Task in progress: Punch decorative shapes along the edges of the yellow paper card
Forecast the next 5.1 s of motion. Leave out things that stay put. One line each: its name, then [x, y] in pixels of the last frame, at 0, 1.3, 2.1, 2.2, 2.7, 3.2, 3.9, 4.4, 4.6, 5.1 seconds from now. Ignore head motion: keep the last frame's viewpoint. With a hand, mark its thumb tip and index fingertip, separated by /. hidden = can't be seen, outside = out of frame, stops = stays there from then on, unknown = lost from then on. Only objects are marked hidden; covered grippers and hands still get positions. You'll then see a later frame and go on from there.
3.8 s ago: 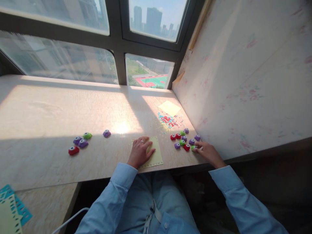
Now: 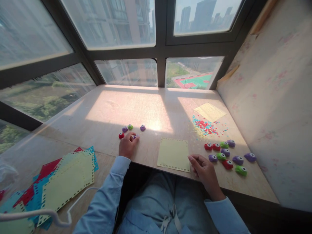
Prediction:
yellow paper card with punched edges: [174, 155] [174, 155] [174, 155] [173, 151] [171, 150] [166, 148] [179, 150] [177, 153] stops
purple craft punch: [133, 137] [157, 145] stops
left hand: [138, 137]/[136, 136] [159, 147]/[158, 143] [161, 148]/[159, 143] [161, 148]/[159, 143] [161, 149]/[159, 144] [161, 148]/[159, 143] [158, 145]/[160, 141] stops
right hand: [189, 157]/[188, 160] [190, 154]/[190, 152] [173, 157]/[178, 147] [174, 157]/[183, 148] [181, 154]/[184, 150] [172, 143]/[170, 149] [189, 149]/[186, 149] [188, 152]/[185, 153] stops

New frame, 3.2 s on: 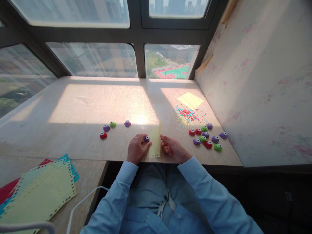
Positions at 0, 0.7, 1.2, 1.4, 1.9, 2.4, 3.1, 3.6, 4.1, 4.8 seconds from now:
yellow paper card with punched edges: [155, 141] [167, 140] [166, 144] stops
left hand: [150, 142]/[147, 137] [146, 139]/[148, 135] [144, 139]/[146, 134] [143, 139]/[146, 134] [145, 139]/[147, 134] [145, 139]/[147, 135] stops
right hand: [160, 135]/[159, 141] [176, 138]/[174, 138] [175, 140]/[173, 142] stops

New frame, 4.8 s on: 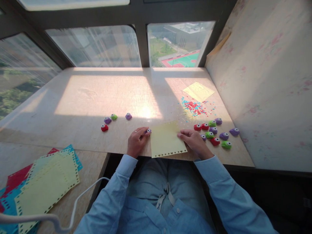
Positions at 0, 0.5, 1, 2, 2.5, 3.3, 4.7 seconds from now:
left hand: [148, 133]/[149, 129] [149, 133]/[149, 129] [150, 130]/[148, 130] [149, 131]/[148, 130] [149, 132]/[149, 130] [148, 125]/[142, 133] [150, 129]/[148, 129]
right hand: [177, 135]/[174, 135] [180, 128]/[181, 126] [163, 139]/[162, 132] [164, 139]/[162, 132] [164, 138]/[162, 131] [168, 133]/[166, 127] [168, 135]/[165, 130]

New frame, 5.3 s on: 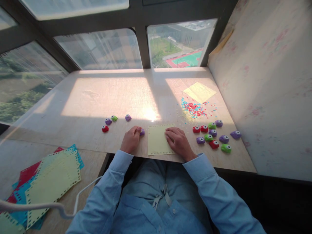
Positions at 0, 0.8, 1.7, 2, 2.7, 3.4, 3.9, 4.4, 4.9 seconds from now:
purple craft punch: [142, 132] [162, 137] [183, 131] [180, 130] [180, 129] [179, 128] [176, 129] stops
left hand: [140, 128]/[142, 133] [165, 139]/[163, 135] [174, 143]/[170, 131] [175, 144]/[170, 131] stops
right hand: [167, 136]/[163, 134] [166, 143]/[164, 136] [185, 132]/[178, 129] [183, 131]/[176, 127] [182, 129]/[175, 125] [181, 129]/[174, 125] [176, 130]/[173, 126] [178, 134]/[174, 131] [177, 131]/[174, 128]

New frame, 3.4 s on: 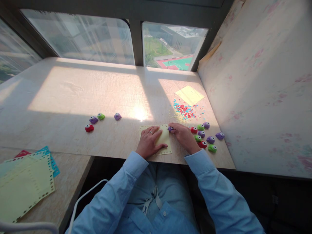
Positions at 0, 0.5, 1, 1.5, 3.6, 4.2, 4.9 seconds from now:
purple craft punch: [171, 129] [168, 130] [169, 133] [168, 131] [168, 131] [170, 131] [179, 138]
right hand: [173, 130]/[167, 126] [168, 131]/[166, 126] [170, 135]/[166, 132] [170, 132]/[166, 129] [168, 130]/[168, 128] [171, 132]/[167, 129] [177, 139]/[179, 133]

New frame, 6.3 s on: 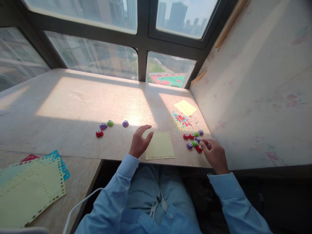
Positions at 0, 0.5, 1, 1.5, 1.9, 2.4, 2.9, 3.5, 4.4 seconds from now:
purple craft punch: [125, 124] [125, 124] [125, 124] [126, 125] [131, 128] [143, 143] stops
left hand: [152, 132]/[152, 127] [102, 137]/[98, 130] [103, 136]/[102, 130] [128, 126]/[126, 122] [130, 130]/[131, 125] [142, 145]/[145, 140] stops
right hand: [202, 142]/[201, 141] [179, 151]/[178, 150] [179, 151]/[178, 150] [179, 151]/[178, 150] [179, 151]/[178, 149] [173, 152]/[175, 145] [176, 149]/[176, 145] [172, 147]/[171, 144] [173, 147]/[172, 145]

